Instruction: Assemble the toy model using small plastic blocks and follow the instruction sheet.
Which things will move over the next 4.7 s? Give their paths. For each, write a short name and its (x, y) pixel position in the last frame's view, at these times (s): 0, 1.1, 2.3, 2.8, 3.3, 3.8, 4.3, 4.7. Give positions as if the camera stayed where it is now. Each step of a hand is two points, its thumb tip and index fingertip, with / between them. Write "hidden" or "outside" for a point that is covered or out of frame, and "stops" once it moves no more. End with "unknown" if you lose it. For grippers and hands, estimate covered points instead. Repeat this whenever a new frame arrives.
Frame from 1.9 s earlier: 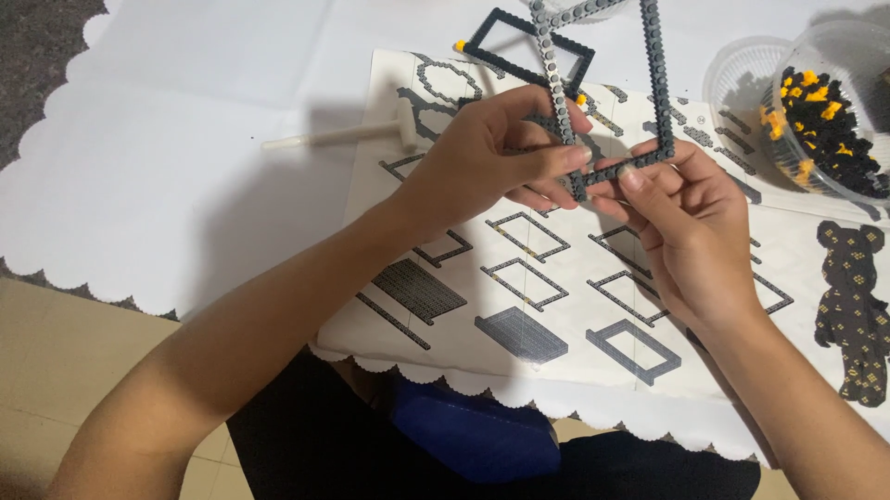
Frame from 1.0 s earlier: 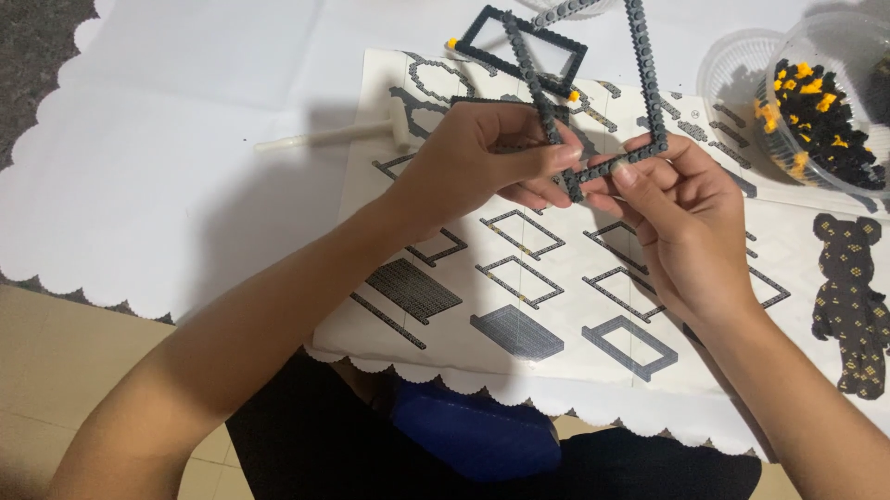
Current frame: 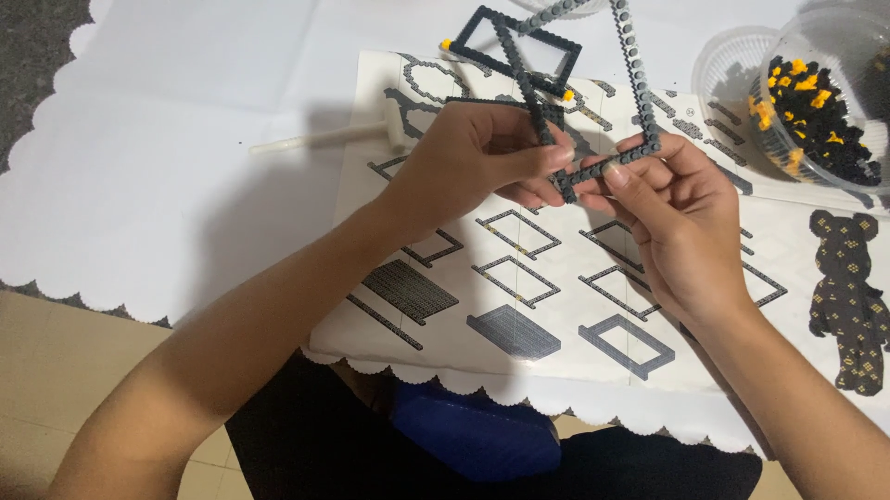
black rectangular block frame: (580, 83) (594, 210) (594, 217) (587, 217) (599, 194) (615, 64) (597, 70) (585, 65)
left hand: (569, 158)/(574, 156) (577, 198)/(575, 195) (571, 165)/(588, 135) (582, 165)/(593, 139) (557, 130)/(573, 89) (525, 98)/(519, 82) (513, 89)/(499, 54) (506, 83)/(495, 53)
right hand: (613, 175)/(625, 170) (634, 161)/(614, 131) (616, 172)/(608, 148) (611, 179)/(612, 150) (619, 182)/(606, 136) (639, 148)/(648, 133) (624, 157)/(629, 145) (621, 151)/(613, 141)

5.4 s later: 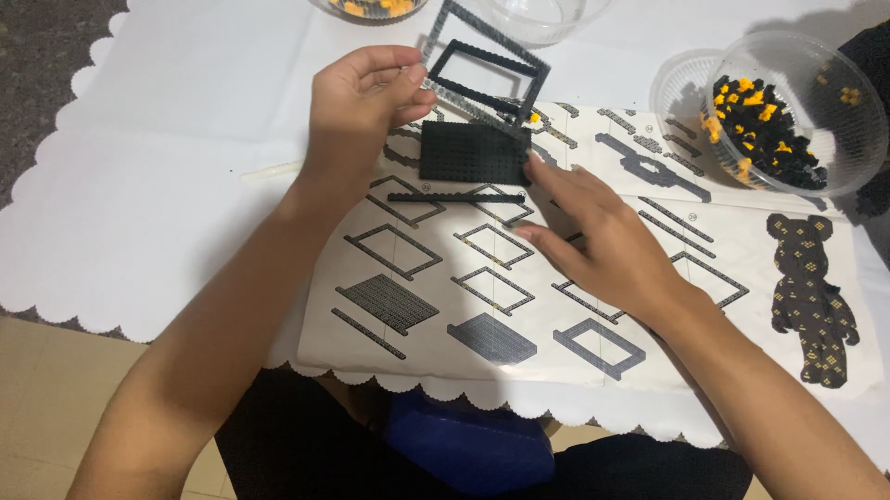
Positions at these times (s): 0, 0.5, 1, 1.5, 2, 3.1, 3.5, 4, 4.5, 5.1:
black rectangular block frame: (483, 64) (475, 76) (479, 79) (473, 58) (468, 64) (500, 87) (498, 103) (493, 97) (533, 73) (554, 153)
black block frame with yellow tips: (485, 79) (485, 79) (485, 79) (485, 79) (485, 79) (522, 117) (525, 122) (535, 135) stops
black studded block plate: (474, 153) (474, 152) (469, 149) (470, 145) (481, 151) (479, 107) (484, 128) (483, 139) (510, 113) (516, 88)
left hand: (421, 70)/(423, 61) (463, 168)/(461, 117) (455, 186)/(455, 117) (455, 182)/(455, 112) (469, 194)/(461, 127) (479, 153)/(456, 79) (480, 141)/(463, 67) (471, 172)/(475, 64) (480, 118)/(484, 55) (483, 102)/(496, 82)
right hand: (522, 236)/(532, 155) (519, 240)/(508, 194) (522, 242)/(507, 203) (518, 242)/(509, 202) (533, 218)/(527, 192) (556, 186)/(566, 135) (537, 205)/(547, 145) (528, 215)/(535, 150) (597, 163)/(589, 130) (589, 160)/(586, 180)

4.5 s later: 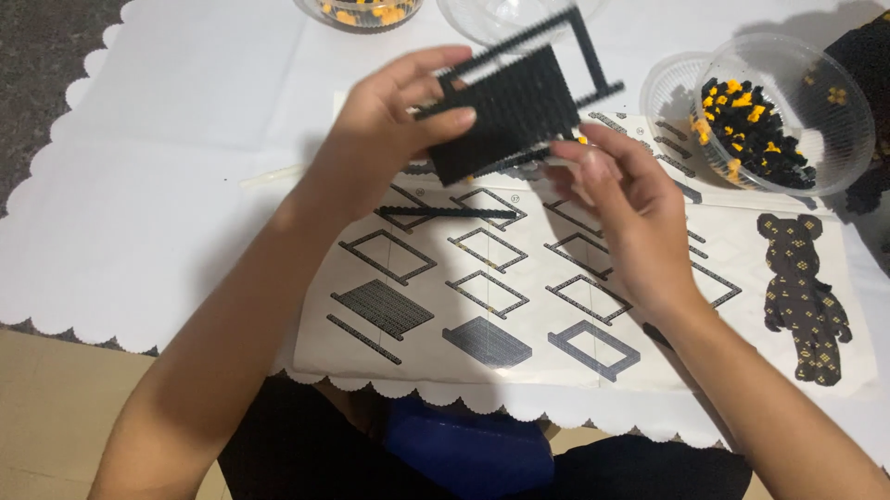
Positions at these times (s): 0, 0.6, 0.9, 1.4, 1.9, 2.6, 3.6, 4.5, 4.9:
black rectangular block frame: (521, 76) (546, 154) (546, 171) (546, 155) (548, 154) (556, 132) (524, 145) (483, 113) (442, 102)
black studded block plate: (498, 115) (502, 91) (503, 113) (532, 136) (535, 152) (568, 139) (534, 139) (477, 100) (460, 86)
left hand: (470, 120)/(474, 59) (473, 105)/(486, 86) (490, 137)/(504, 69) (537, 190)/(522, 96) (529, 205)/(527, 100) (505, 204)/(520, 147) (514, 196)/(503, 81) (467, 157)/(443, 69) (452, 142)/(426, 54)
right hand: (586, 163)/(579, 131) (580, 161)/(577, 180) (577, 176)/(559, 154) (568, 186)/(579, 160) (584, 173)/(575, 115) (620, 148)/(615, 105) (585, 162)/(575, 121) (567, 162)/(563, 131) (506, 243)/(491, 216)

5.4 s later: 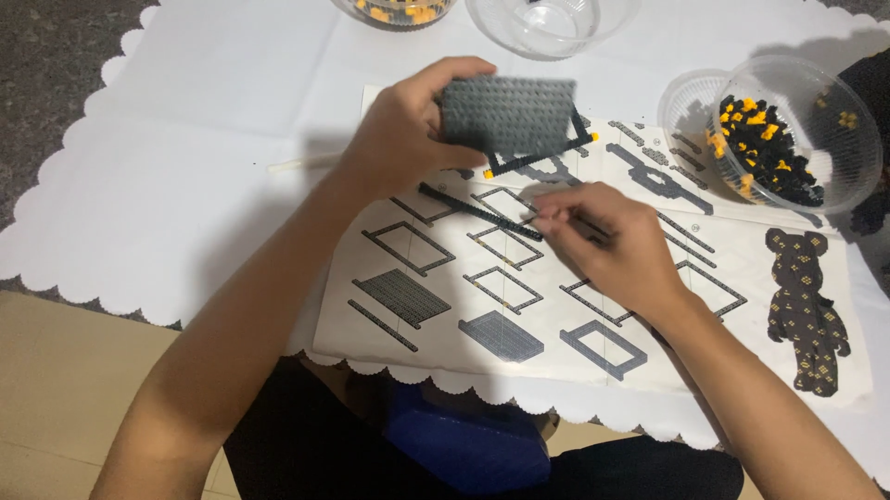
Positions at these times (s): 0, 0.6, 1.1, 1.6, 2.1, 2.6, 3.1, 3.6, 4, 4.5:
black studded block plate: (508, 117) (541, 135) (547, 121) (545, 88) (529, 69) (527, 62) (510, 66) (499, 103) (540, 162) (570, 151)
left hand: (477, 167)/(490, 77) (503, 189)/(512, 85) (525, 155)/(512, 141) (519, 119)/(508, 119) (503, 103)/(495, 108) (501, 96)/(490, 101) (486, 99)/(480, 96) (468, 102)/(463, 121) (507, 156)/(518, 154) (525, 207)/(537, 162)
right hand: (542, 225)/(538, 211) (577, 189)/(573, 181) (576, 182)/(572, 168) (765, 127)/(791, 85) (763, 138)/(762, 99) (756, 131)/(739, 105) (740, 125)/(737, 111) (663, 142)/(648, 103) (577, 186)/(527, 199) (595, 161)/(533, 156)

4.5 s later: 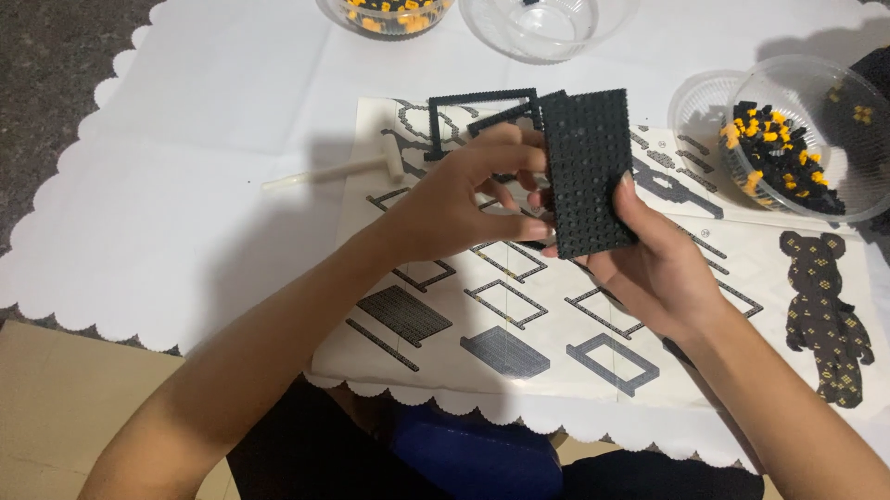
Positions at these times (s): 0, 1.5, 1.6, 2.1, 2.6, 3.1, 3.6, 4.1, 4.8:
black studded block plate: (588, 172) (613, 147) stops
left hand: (544, 230)/(555, 185) (543, 193)/(555, 170) (546, 195)/(556, 176) stops
right hand: (615, 182)/(549, 176) (608, 190)/(584, 169) (607, 191)/(586, 178) (604, 194)/(591, 191) (603, 196)/(619, 215) (604, 193)/(597, 196) (603, 193)/(588, 187) (604, 187)/(595, 185) (602, 189)/(588, 183)

